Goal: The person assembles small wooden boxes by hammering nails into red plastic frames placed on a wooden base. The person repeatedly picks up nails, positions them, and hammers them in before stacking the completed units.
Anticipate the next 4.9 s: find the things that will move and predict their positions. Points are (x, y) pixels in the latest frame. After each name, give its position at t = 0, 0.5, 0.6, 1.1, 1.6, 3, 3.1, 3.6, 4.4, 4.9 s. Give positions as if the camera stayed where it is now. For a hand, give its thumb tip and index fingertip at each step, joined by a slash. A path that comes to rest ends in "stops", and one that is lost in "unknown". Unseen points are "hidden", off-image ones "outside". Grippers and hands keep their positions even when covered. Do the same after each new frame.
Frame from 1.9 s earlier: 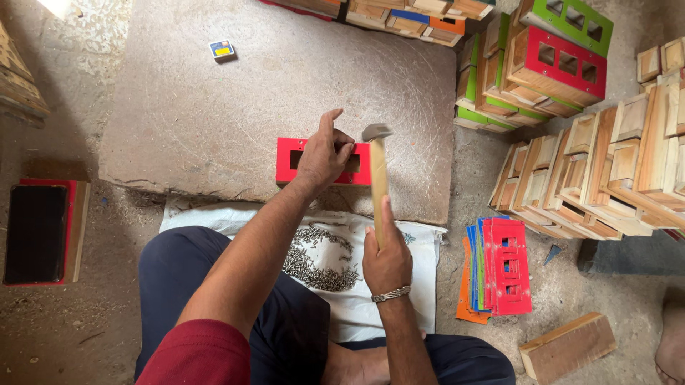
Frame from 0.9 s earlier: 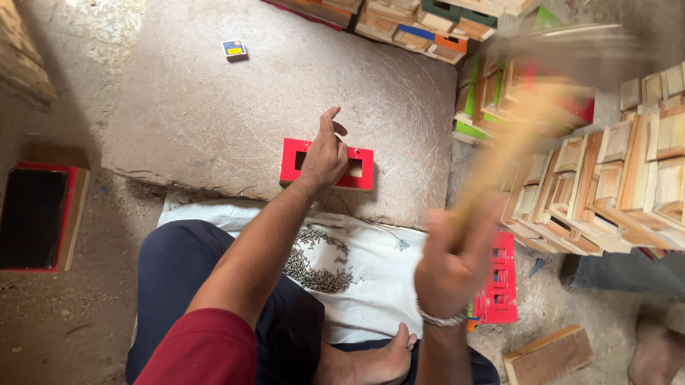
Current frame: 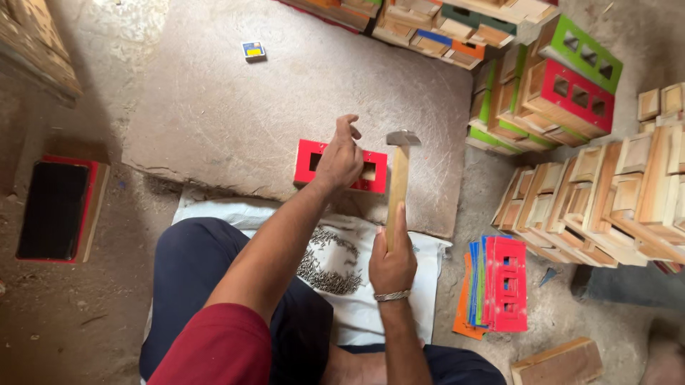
wooden-handled hammer: (398, 182) (403, 252) (399, 256) (401, 256) (404, 248) (396, 251) (384, 243) (360, 196) (348, 184) (492, 153)
left hand: (353, 148)/(353, 119) (373, 147)/(362, 114) (384, 170)/(373, 146) (316, 266)/(316, 262) (331, 251)/(331, 251) (326, 152)/(325, 149) (325, 151)/(326, 150) (324, 146)/(325, 136) (321, 145)/(309, 124) (311, 137)/(305, 115)
right hand: (382, 229)/(405, 200) (382, 273)/(402, 251) (386, 275)/(396, 254) (390, 271)/(396, 253) (389, 267)/(395, 250) (369, 288)/(399, 265) (361, 291)/(390, 264) (349, 243)/(372, 211) (345, 230)/(364, 197) (429, 220)/(465, 188)

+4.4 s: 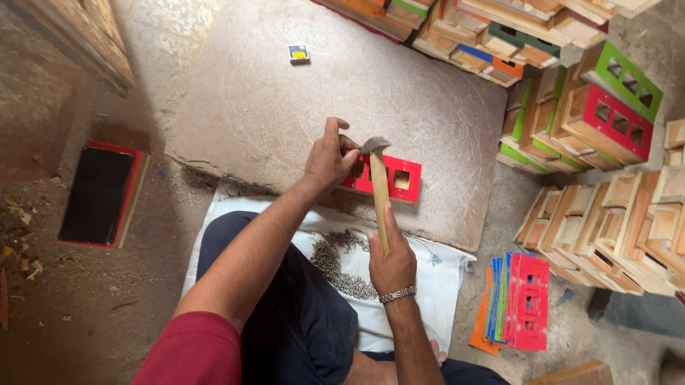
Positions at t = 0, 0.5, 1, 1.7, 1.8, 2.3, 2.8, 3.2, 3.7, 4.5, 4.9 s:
wooden-handled hammer: (380, 188) (543, 170) (416, 160) (424, 269) (422, 276) (429, 273) (433, 271) (437, 260) (435, 270) (425, 265) (426, 269)
wooden box with red three-window top: (376, 175) (377, 175) (374, 171) (374, 180) (374, 183) (384, 215) (647, 135) outside (682, 130) (659, 135) (659, 135)
open wooden box frame: hidden hidden hidden hidden outside outside outside outside outside (479, 214) (353, 182)
left hand: (355, 148)/(345, 127) (345, 139)/(342, 117) (343, 137)/(339, 120) (365, 188)/(372, 148) (356, 200)/(376, 161) (347, 249)/(367, 229) (572, 174)/(605, 161) (648, 163)/outside outside (437, 227)/(439, 213) (345, 177)/(339, 160)
right hand: (373, 233)/(394, 202) (470, 231)/(511, 202) (391, 216)/(420, 195) (401, 288)/(430, 266) (405, 290)/(427, 270) (414, 289)/(430, 266) (418, 288)/(432, 266) (419, 287)/(431, 265) (423, 288)/(436, 266) (411, 284)/(419, 263) (416, 287)/(412, 272)

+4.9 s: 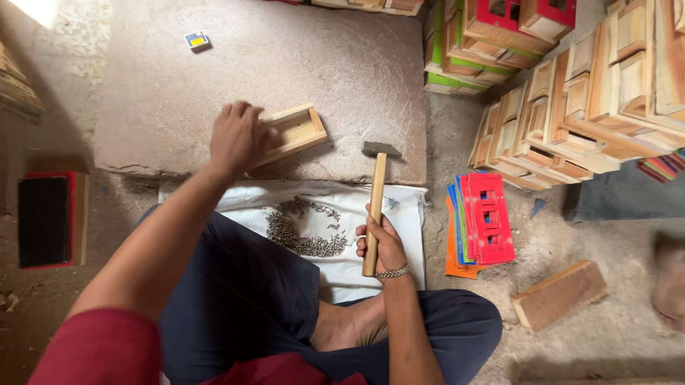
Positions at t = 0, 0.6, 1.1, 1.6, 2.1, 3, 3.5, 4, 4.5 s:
wooden-handled hammer: (377, 201) (373, 196) (401, 155) (355, 204) (341, 140) (376, 195) stops
open wooden box frame: (280, 136) (291, 116) (294, 122) (294, 119) (296, 123) (296, 145) (305, 132) (304, 134) (310, 133)
red three-window plastic plate: (489, 217) (489, 217) (489, 217) (489, 217) (489, 217) (489, 217) (499, 220) (499, 216) (310, 138)
left hand: (273, 134)/(264, 120) (285, 118)/(286, 104) (285, 120)/(286, 114) (285, 111)/(279, 88) (260, 139)/(257, 118) (264, 141)/(248, 123) (285, 156)/(283, 149) (290, 157)/(280, 140) (255, 127)/(260, 134)
right hand: (371, 220)/(368, 209) (358, 220)/(363, 211) (367, 181)/(383, 169) (343, 247)/(360, 228) (312, 214)/(338, 179) (368, 220)/(369, 211) (485, 238)/(502, 234) (486, 229)/(499, 230) (315, 161)/(316, 148)

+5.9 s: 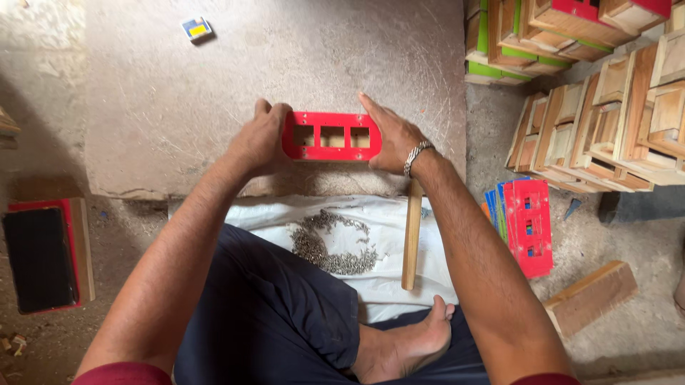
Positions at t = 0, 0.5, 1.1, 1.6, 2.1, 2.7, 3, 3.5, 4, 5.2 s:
wooden-handled hammer: (412, 216) (412, 216) (412, 216) (404, 212) (403, 210) (400, 211) (401, 212) (402, 214) (404, 212) (410, 199)
small metal nail: hidden hidden hidden hidden (310, 225) (313, 213) (316, 198) (321, 199) (324, 118) (344, 116)
left hand: (288, 166)/(286, 114) (299, 167)/(286, 155) (308, 200)/(287, 179) (313, 259)/(313, 255) (319, 248)/(322, 241) (324, 236)/(325, 228) (332, 226)/(330, 216) (338, 228)/(347, 222) (351, 137)/(348, 134) (354, 125)/(354, 122)
right hand: (375, 165)/(361, 88) (359, 173)/(403, 123) (394, 222)/(441, 191) (377, 257)/(385, 242) (375, 256)/(381, 245) (374, 257)/(376, 244) (374, 257)/(376, 245) (374, 258)/(377, 246) (374, 259)/(377, 244) (395, 242)/(404, 215)

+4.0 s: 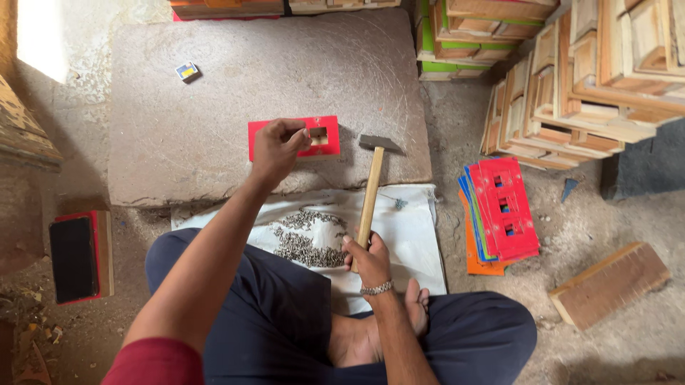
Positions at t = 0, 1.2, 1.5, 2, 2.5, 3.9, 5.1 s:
wooden-handled hammer: (371, 195) (364, 176) (339, 153) (325, 137) (326, 138) (340, 128) (371, 213)
open wooden box frame: (294, 143) (294, 143) (294, 143) (293, 141) (293, 141) (298, 137) (316, 144)
red three-window plastic plate: (294, 138) (294, 138) (294, 138) (291, 137) (291, 137) (295, 132) (313, 139)
small metal nail: (307, 130) (322, 124) (324, 124) (324, 122) (323, 122) (339, 120) (339, 120)
left hand: (306, 130)/(306, 129) (314, 124)/(315, 122) (313, 121)/(306, 106) (311, 119)/(295, 102) (310, 119)/(293, 98) (297, 114)/(286, 97) (297, 175)/(284, 133)
right hand: (346, 238)/(354, 229) (358, 218)/(370, 196) (345, 205)/(364, 177) (338, 190)/(350, 160) (339, 191)/(353, 162) (345, 189)/(370, 162) (369, 233)/(367, 230)

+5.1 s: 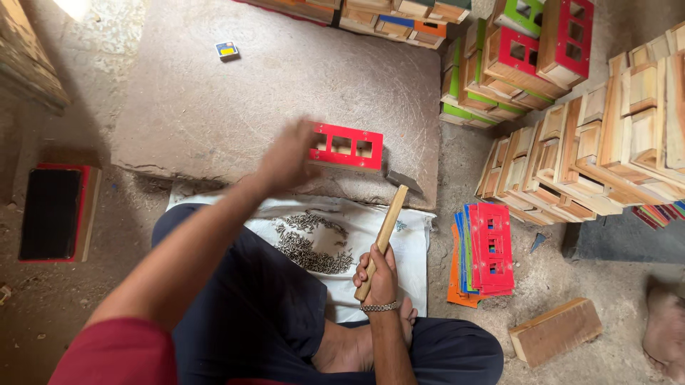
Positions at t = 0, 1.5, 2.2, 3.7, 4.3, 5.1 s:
wooden-handled hammer: (389, 228) (389, 230) (392, 227) (349, 149) (350, 148) (339, 148)
left hand: (321, 175)/(321, 132) (319, 126)/(321, 125) (325, 123)/(325, 124) (320, 120)/(310, 95) (320, 122)/(307, 95) (308, 118)/(302, 100)
right hand: (377, 246)/(374, 242) (377, 247)/(376, 244) (378, 245)/(376, 239) (346, 192)/(362, 162) (348, 194)/(364, 165) (345, 180)/(360, 160)

